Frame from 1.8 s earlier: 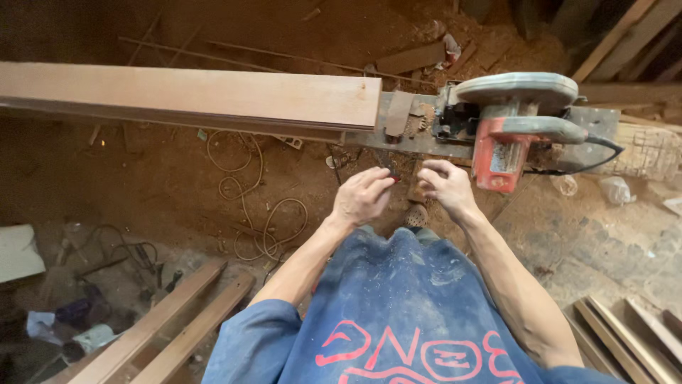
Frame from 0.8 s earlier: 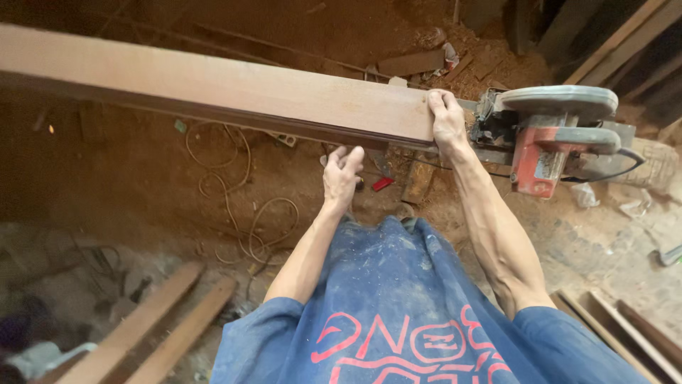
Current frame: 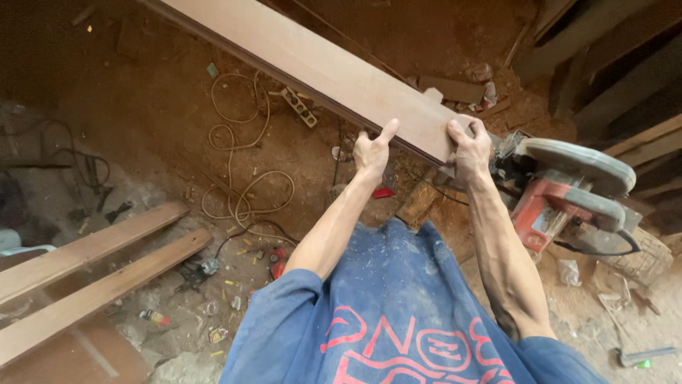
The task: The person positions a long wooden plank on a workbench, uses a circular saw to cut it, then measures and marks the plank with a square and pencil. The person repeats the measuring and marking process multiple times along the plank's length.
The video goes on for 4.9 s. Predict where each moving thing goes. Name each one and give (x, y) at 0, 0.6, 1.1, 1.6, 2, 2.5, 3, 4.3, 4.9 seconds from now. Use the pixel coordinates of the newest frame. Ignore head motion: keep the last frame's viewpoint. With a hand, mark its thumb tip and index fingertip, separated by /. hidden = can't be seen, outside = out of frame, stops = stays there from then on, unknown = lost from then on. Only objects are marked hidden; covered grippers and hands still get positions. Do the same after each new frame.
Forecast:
long wooden plank with a knot hole: (261, 43) (261, 105) (324, 161) (206, 125) (158, 142) (123, 104) (116, 20) outside outside
left hand: (396, 123)/(375, 125) (355, 163)/(314, 157) (345, 172)/(284, 163) (276, 227)/(227, 208) (182, 245)/(154, 239) (96, 242)/(73, 236) (117, 64)/(70, 41) outside outside
right hand: (452, 119)/(456, 114) (397, 195)/(379, 207) (380, 213)/(367, 229) (312, 267)/(313, 279) (244, 182)/(244, 185) (131, 74)/(133, 52) outside outside outside

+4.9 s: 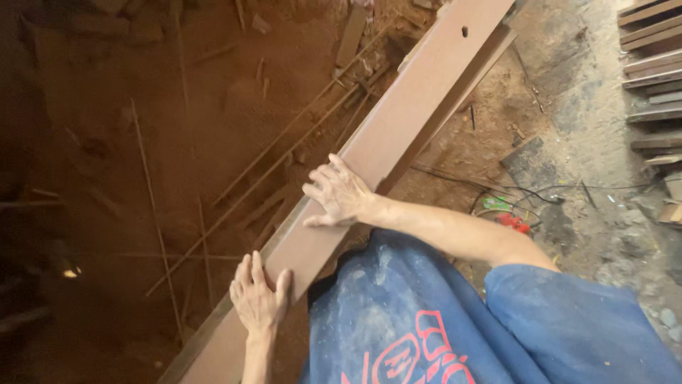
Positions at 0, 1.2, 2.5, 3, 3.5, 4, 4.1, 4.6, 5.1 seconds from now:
long wooden plank with a knot hole: (314, 229) (304, 250) (429, 118) (429, 118) (429, 118) (433, 119) (428, 121) (435, 127) (420, 142)
red and grey circular saw: outside outside outside outside outside outside outside (646, 13) (608, 45)
left hand: (288, 272)/(252, 252) (282, 293)/(278, 251) (610, 15)/(612, 4) outside (558, 2)/outside (515, 21)/(479, 7) (512, 24)/(477, 9) (515, 44)/(474, 3) (502, 55)/(462, 13)
right hand: (307, 227)/(309, 189) (352, 241)/(301, 224) outside outside outside outside outside (663, 42)/(660, 20) (652, 67)/(631, 48)

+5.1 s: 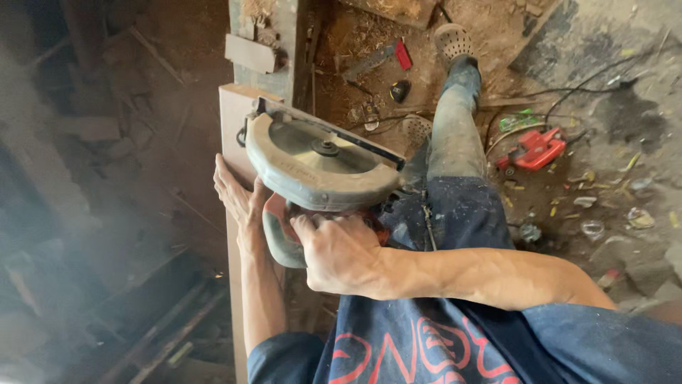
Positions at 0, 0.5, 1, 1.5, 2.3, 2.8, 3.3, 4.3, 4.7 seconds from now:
long wooden plank with a knot hole: (237, 288) (236, 303) (236, 304) (236, 304) (236, 297) (234, 295) (235, 296) (229, 307) (226, 305)
red and grey circular saw: (320, 176) (315, 171) (313, 169) (311, 168) (310, 167) (306, 162) (304, 162) (294, 160) (289, 159)
left hand: (271, 173)/(216, 154) (263, 171)/(218, 156) (261, 169)/(220, 155) (261, 167)/(221, 155) (260, 168)/(221, 155) (259, 168)/(223, 154) (257, 166)/(224, 155) (245, 165)/(228, 158) (241, 164)/(228, 158)
right hand: (314, 254)/(303, 221) (314, 250)/(297, 213) (310, 246)/(297, 213) (311, 243)/(300, 215) (310, 241)/(296, 209) (305, 239)/(295, 211) (301, 236)/(291, 209) (288, 232)/(276, 200) (283, 230)/(271, 198)

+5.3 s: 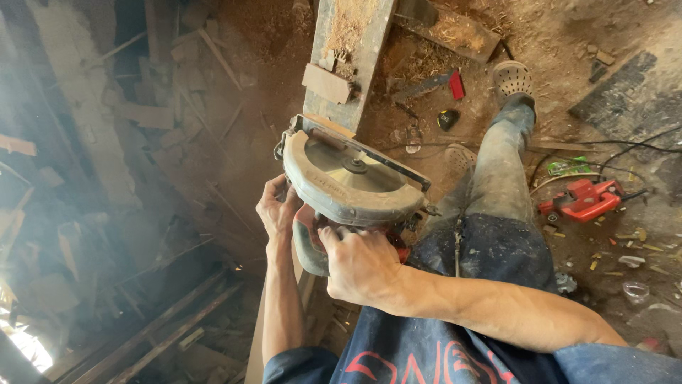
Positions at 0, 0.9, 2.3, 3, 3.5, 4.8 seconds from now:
long wooden plank with a knot hole: (260, 320) (258, 322) (258, 325) (266, 316) (277, 301) (288, 283)
red and grey circular saw: (350, 192) (341, 188) (329, 182) (304, 177) (295, 177) (596, 28)
left hand: (297, 182)/(287, 176) (291, 183)/(287, 179) (292, 182)/(290, 179) (278, 175)/(291, 173) (254, 175)/(293, 169) (444, 107)/(461, 110)
right hand: (337, 264)/(328, 230) (326, 258)/(319, 229) (319, 249)/(313, 225) (295, 241)/(294, 221) (285, 237)/(281, 205) (552, 86)/(565, 53)

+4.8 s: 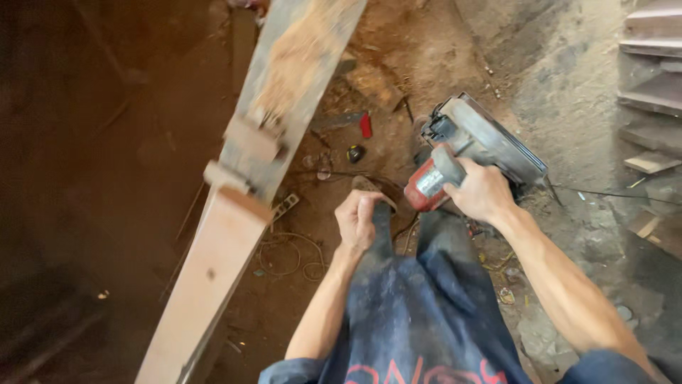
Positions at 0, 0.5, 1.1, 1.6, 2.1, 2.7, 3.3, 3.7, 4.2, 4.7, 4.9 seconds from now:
long wooden plank with a knot hole: (181, 325) (181, 325) (181, 325) (181, 325) (181, 325) (181, 325) (181, 325) outside outside outside outside
red and grey circular saw: (474, 153) (455, 65) (432, 81) (423, 82) stops
left hand: (368, 195)/(380, 196) (424, 108)/(431, 113) (423, 122)/(426, 128) (384, 160)/(388, 163) (306, 245)/(317, 239) (318, 304)/(323, 297) (167, 367)/outside (136, 363)/outside outside outside outside/(251, 371)
right hand: (445, 187)/(454, 162) (438, 89)/(439, 90) (425, 126)/(426, 123) (409, 157)/(405, 150) (282, 217)/(268, 195) (310, 270)/(306, 260) (237, 291)/(247, 271) (218, 287)/(254, 257) (137, 300)/(158, 276) (159, 269)/(134, 238) (106, 317)/(102, 284)

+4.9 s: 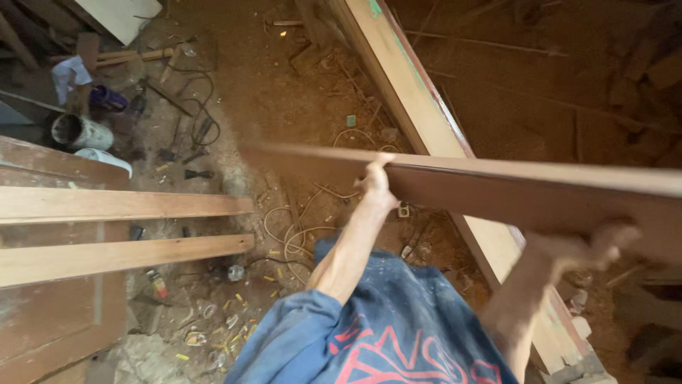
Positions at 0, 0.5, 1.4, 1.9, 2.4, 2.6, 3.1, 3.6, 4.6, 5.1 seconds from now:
long wooden plank with a knot hole: (426, 183) (335, 136) (210, 76) (92, 95) (74, 144) (49, 147) outside outside (136, 224) hidden
left hand: (388, 157)/(363, 175) (288, 173)/(304, 163) (211, 149)/(222, 125) (150, 173)/(175, 167) (95, 136)/(83, 176) (81, 145)/(76, 180) (34, 200)/(25, 236) (70, 232)/(63, 263) (236, 212)/(250, 217) (398, 156)/(426, 150)
right hand: (625, 242)/(620, 219) (361, 62)/(378, 45) outside (65, 66)/(71, 70) outside outside outside outside (233, 221)/(234, 226) (363, 206)/(362, 215)

